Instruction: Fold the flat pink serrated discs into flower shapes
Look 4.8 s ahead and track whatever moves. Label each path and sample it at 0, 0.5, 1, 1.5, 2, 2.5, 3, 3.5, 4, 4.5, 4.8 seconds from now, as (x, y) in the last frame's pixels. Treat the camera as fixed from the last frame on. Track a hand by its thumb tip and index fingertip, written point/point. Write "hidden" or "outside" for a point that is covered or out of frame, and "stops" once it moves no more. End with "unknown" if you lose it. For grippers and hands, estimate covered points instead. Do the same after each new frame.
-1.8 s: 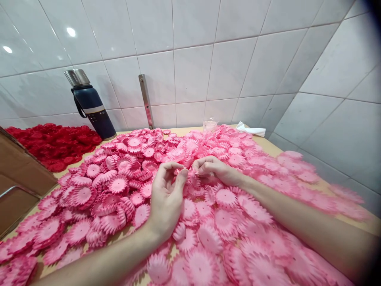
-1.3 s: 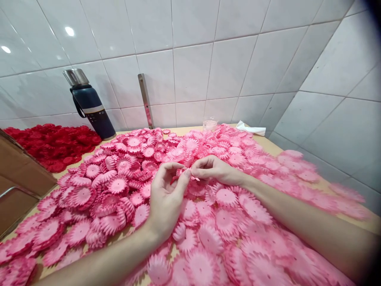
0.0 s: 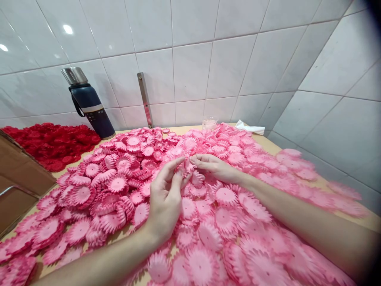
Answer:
small stack of pink serrated discs: (188, 166) (188, 166) (190, 170) (189, 171) (176, 166) (180, 164) (187, 166) (186, 166) (190, 168) stops
left hand: (183, 171)/(185, 159) (183, 175)/(192, 163) (184, 175)/(196, 170) (182, 175)/(187, 170) (178, 166)/(177, 156) (182, 169)/(180, 154) (192, 174)/(185, 160) (190, 174)/(187, 158) (189, 173)/(188, 161) stops

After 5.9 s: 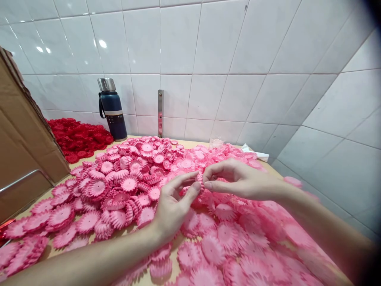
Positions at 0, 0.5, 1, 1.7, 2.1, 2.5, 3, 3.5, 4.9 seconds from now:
left hand: (201, 185)/(201, 174) (200, 185)/(201, 190) (198, 182)/(202, 188) (202, 186)/(201, 188) (202, 185)/(202, 190) (203, 185)/(202, 189) (204, 186)/(203, 190) (201, 185)/(204, 189) (200, 186)/(197, 192)
right hand: (205, 187)/(204, 191) (205, 187)/(202, 193) (206, 189)/(203, 189) (207, 188)/(203, 193) (205, 188)/(203, 193) (206, 190)/(202, 193) (206, 188)/(202, 194) (210, 188)/(208, 196) (221, 187)/(220, 193)

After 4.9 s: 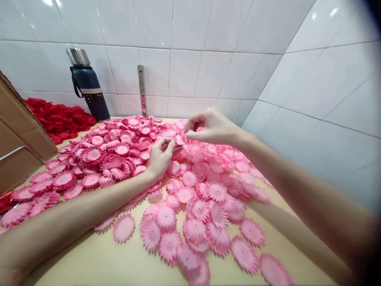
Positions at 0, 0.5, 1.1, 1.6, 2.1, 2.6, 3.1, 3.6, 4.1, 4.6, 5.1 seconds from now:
left hand: (179, 141)/(177, 146) (176, 141)/(174, 146) (180, 141)/(179, 146) (177, 139)/(176, 146) (181, 143)/(173, 144) (178, 144)/(182, 145) (181, 142)/(180, 145) (179, 141)/(179, 141) (180, 143)/(182, 140) (180, 143)/(176, 140) (178, 139)/(173, 137)
right hand: (192, 136)/(192, 140) (191, 129)/(196, 132) (186, 136)/(183, 130) (184, 130)/(182, 125) (182, 136)/(178, 135) (182, 139)/(189, 133) (182, 139)/(188, 130) (193, 126)/(194, 123) (185, 130)/(183, 130) (188, 128)/(189, 126) (181, 146)/(182, 146)

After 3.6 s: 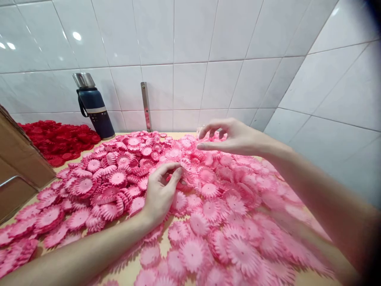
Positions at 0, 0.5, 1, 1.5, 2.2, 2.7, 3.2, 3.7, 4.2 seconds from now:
left hand: (183, 170)/(185, 168) (186, 172)/(188, 168) (185, 172)/(180, 168) (182, 168)/(176, 164) (191, 174)/(183, 159) (192, 177)/(188, 164) (188, 173)/(187, 167) (196, 183)/(187, 164) (193, 178)/(186, 163)
right hand: (201, 150)/(202, 145) (191, 156)/(188, 156) (194, 155)/(195, 151) (186, 178)/(188, 178) (189, 166)/(185, 162) (186, 176)/(188, 166) (197, 150)/(199, 148) (192, 181)/(198, 181) (192, 173)/(189, 160)

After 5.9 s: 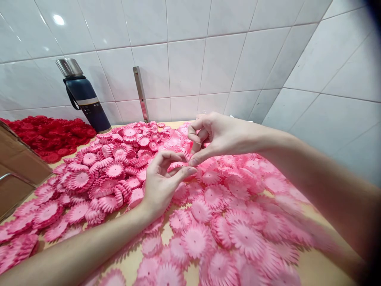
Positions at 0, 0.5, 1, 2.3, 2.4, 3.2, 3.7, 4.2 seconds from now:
left hand: (195, 170)/(184, 162) (196, 169)/(196, 169) (197, 169)/(198, 168) (189, 163)/(188, 167) (190, 163)/(187, 168) (186, 161)/(183, 169) (187, 164)/(189, 162) (190, 163)/(191, 165)
right hand: (192, 167)/(205, 146) (193, 172)/(206, 148) (190, 172)/(201, 154) (190, 164)/(189, 155) (190, 166)/(189, 155) (195, 159)/(187, 150) (193, 162)/(198, 151) (193, 159)/(192, 158)

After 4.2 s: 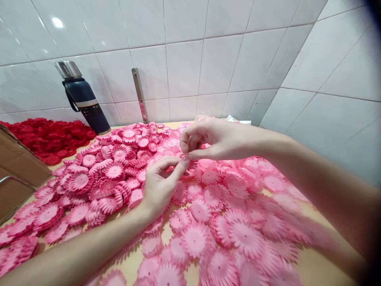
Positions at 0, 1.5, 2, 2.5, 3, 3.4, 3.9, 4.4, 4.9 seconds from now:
left hand: (189, 163)/(190, 165) (189, 164)/(188, 164) (182, 161)/(183, 165) (183, 163)/(183, 168) (182, 162)/(186, 158) (183, 162)/(188, 156) (183, 161)/(187, 157) (186, 164)/(188, 154) (179, 164)/(182, 159)
right hand: (191, 159)/(191, 158) (187, 161)/(195, 152) (195, 151)/(196, 148) (206, 126)/(204, 128) (184, 161)/(188, 158) (186, 163)/(186, 158) (186, 160)/(188, 161) (193, 156)/(187, 158) (198, 136)/(190, 138)

